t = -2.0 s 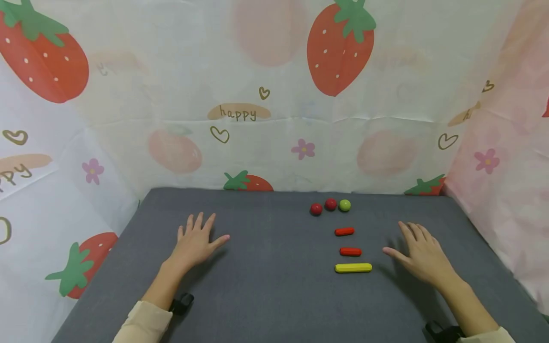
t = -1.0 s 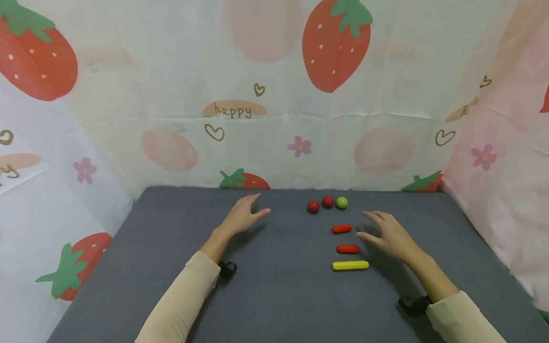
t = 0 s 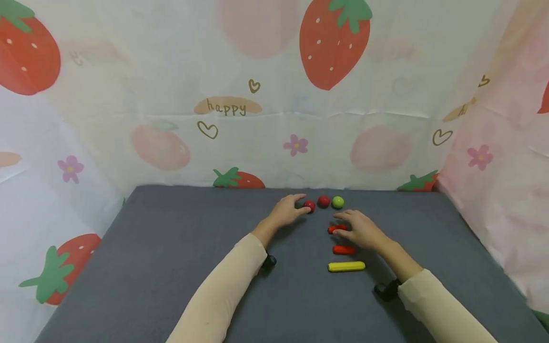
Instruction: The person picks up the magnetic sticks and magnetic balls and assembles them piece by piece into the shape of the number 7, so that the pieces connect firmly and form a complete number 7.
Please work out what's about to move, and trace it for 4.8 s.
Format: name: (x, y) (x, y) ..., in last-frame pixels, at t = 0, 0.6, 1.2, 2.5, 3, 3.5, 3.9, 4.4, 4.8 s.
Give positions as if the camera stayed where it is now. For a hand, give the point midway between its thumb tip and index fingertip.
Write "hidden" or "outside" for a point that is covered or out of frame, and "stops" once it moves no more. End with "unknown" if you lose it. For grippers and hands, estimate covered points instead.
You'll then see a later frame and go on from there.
red magnetic ball: (310, 207) (313, 208) (308, 211) (253, 213) (240, 220) (239, 225) stops
short red magnetic stick: (337, 229) (337, 229) (337, 229) (337, 229) (337, 229) (331, 227) (311, 223) (301, 222) (288, 220)
left hand: (303, 200) (313, 205) (306, 206) (254, 209) (241, 216) (240, 219) stops
right hand: (326, 221) (329, 225) (328, 227) (328, 227) (328, 227) (322, 225) (304, 221) (294, 220) (282, 219)

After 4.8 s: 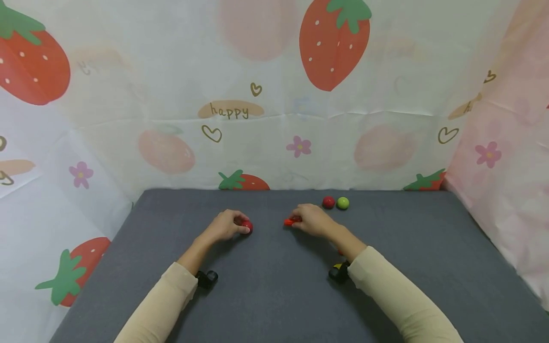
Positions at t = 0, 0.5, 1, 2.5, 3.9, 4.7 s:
short red magnetic stick: (293, 221) (277, 223) (266, 226) (261, 225) stops
right hand: (287, 220) (273, 221) (261, 224) (268, 213) (314, 197) (319, 199)

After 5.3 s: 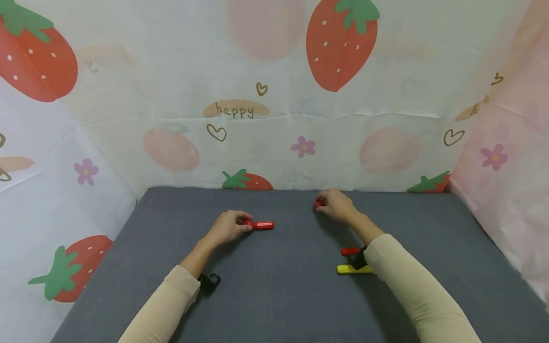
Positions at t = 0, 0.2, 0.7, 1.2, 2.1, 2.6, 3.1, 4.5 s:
red magnetic ball: (320, 204) (312, 206) (294, 214) (279, 219) stops
right hand: (310, 202) (304, 204) (287, 211) (273, 216) stops

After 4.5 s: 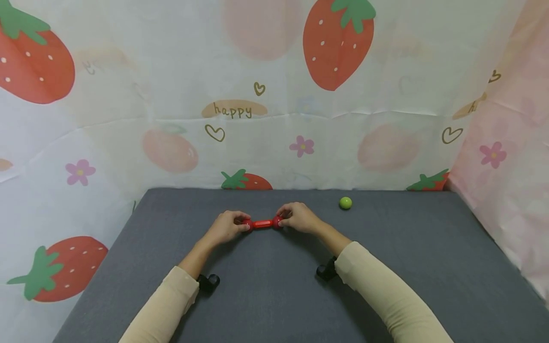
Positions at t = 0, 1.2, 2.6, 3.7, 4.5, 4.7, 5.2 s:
right hand: (274, 217) (318, 221) (335, 232) (339, 238) (341, 261) (341, 263) (341, 265)

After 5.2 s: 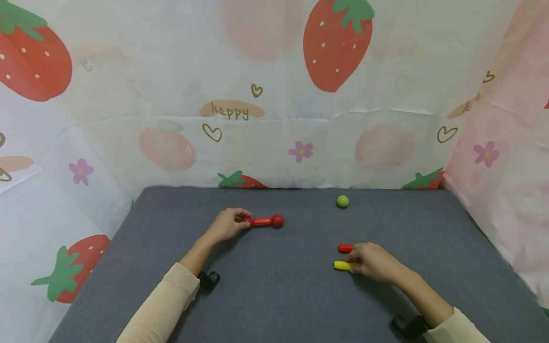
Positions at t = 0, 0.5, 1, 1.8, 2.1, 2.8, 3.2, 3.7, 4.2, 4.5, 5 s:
short red magnetic stick: (347, 248) (347, 248) (347, 248) (345, 254) (345, 253) (316, 253) (283, 261) (258, 277) (254, 284) (257, 287) (260, 287)
right hand: (338, 263) (337, 270) (337, 269) (336, 252) (336, 250) (309, 251) (278, 259) (256, 273) (253, 279) (256, 280) (259, 280)

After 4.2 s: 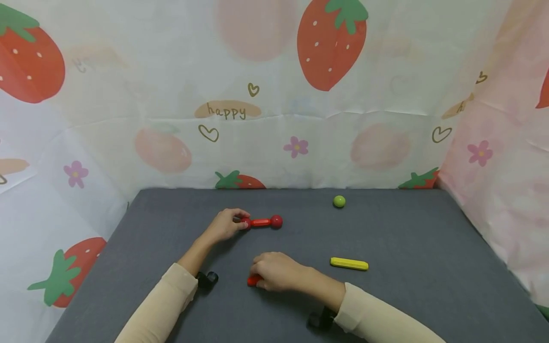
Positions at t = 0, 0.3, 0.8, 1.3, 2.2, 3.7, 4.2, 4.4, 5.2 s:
long yellow magnetic stick: (349, 263) (349, 263) (349, 263) (349, 263) (344, 263) (316, 251) (297, 245) (291, 244) (282, 244)
right hand: (254, 275) (257, 275) (260, 275) (298, 250) (335, 259) (306, 245) (289, 238) (283, 236) (276, 232)

